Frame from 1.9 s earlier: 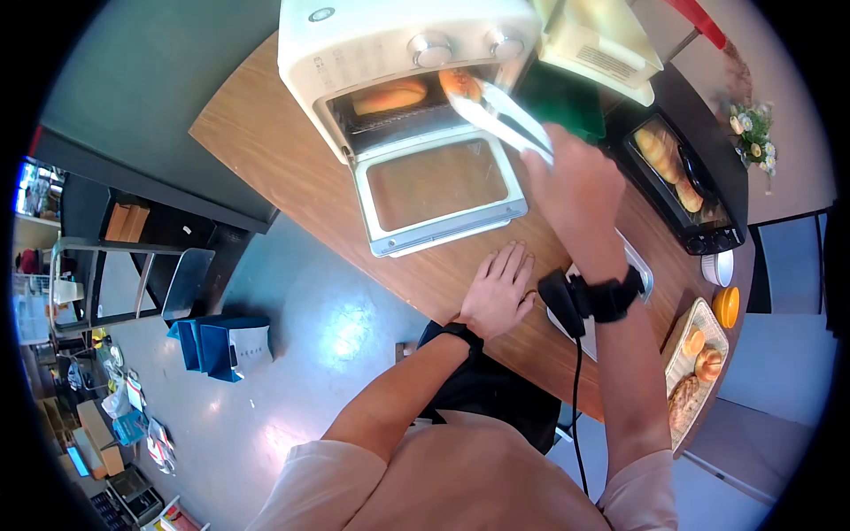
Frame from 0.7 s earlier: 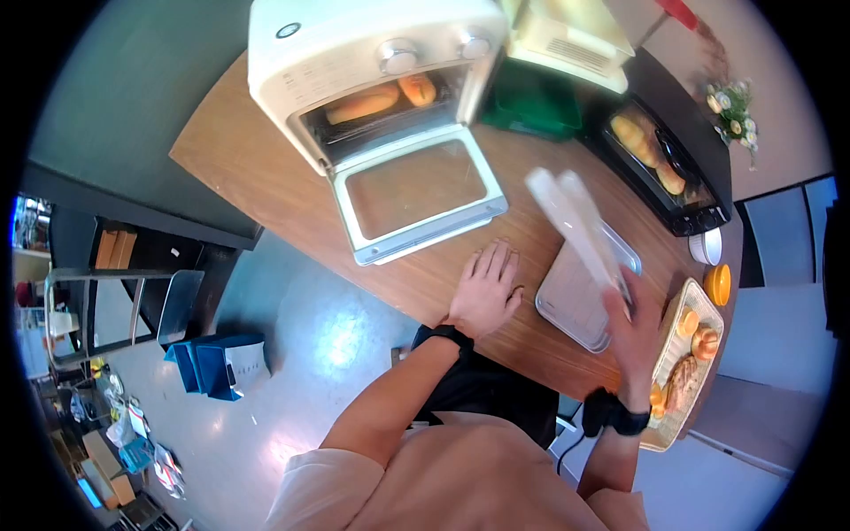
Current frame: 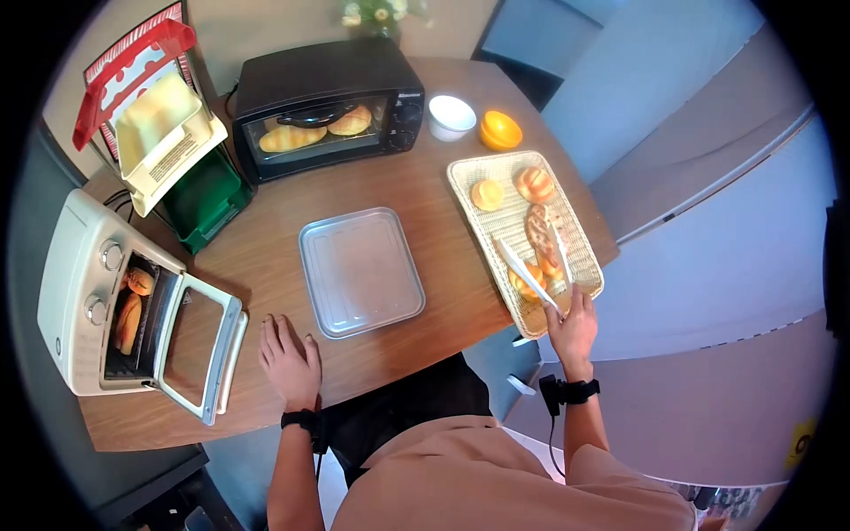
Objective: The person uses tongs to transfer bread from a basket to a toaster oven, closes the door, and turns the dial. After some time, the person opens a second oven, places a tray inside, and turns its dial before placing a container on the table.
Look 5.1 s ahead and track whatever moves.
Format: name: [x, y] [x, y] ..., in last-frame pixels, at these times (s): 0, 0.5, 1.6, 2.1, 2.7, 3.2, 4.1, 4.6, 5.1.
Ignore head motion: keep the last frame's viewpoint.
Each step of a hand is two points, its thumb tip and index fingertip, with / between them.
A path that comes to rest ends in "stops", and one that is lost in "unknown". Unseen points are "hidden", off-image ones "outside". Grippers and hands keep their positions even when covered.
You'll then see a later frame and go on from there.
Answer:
white tongs: [545, 275] [540, 292] [533, 290] stops
white toaster oven door: [199, 342] [199, 342] [197, 339] [177, 338] [133, 318] [136, 311] [139, 325] stops
right hand: [548, 302]/[576, 280] [533, 320]/[567, 285] [448, 319]/[454, 294] [448, 320]/[453, 293] [447, 320]/[453, 294] [448, 320]/[453, 294] [447, 322]/[453, 294] [447, 322]/[454, 294] [259, 303]/[254, 278]

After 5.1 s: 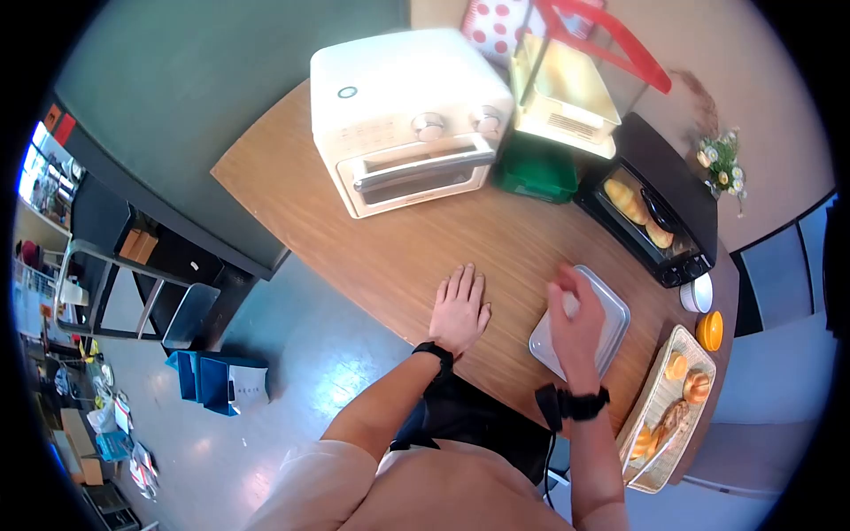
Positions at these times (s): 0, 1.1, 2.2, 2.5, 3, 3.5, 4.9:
right hand: [551, 288]/[564, 270] [469, 132]/[502, 114] [470, 120]/[498, 114] [470, 117]/[499, 118] [506, 179]/[540, 159] [613, 374]/[622, 371] [602, 395]/[619, 389]

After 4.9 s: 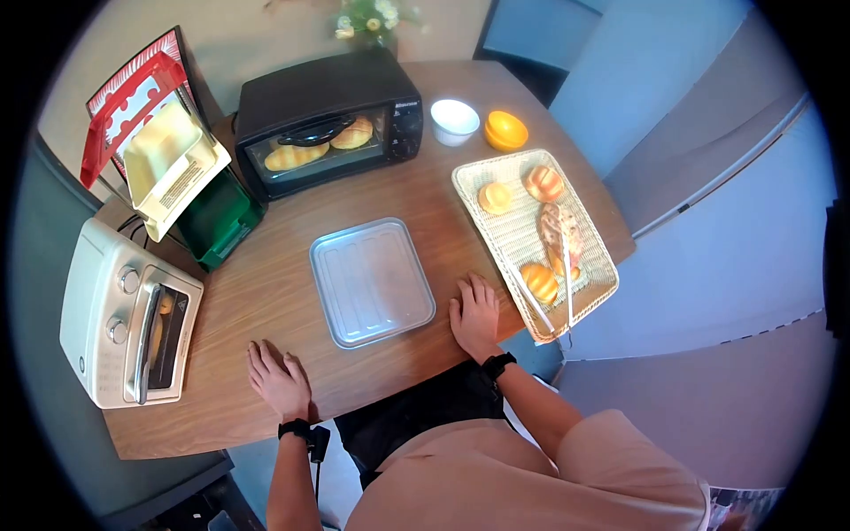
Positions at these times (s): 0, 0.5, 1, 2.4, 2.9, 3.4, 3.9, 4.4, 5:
cream plastic bin: [173, 162] [173, 162] [173, 162] [173, 162] [164, 166] [182, 191] [278, 266] [378, 299] [361, 283]

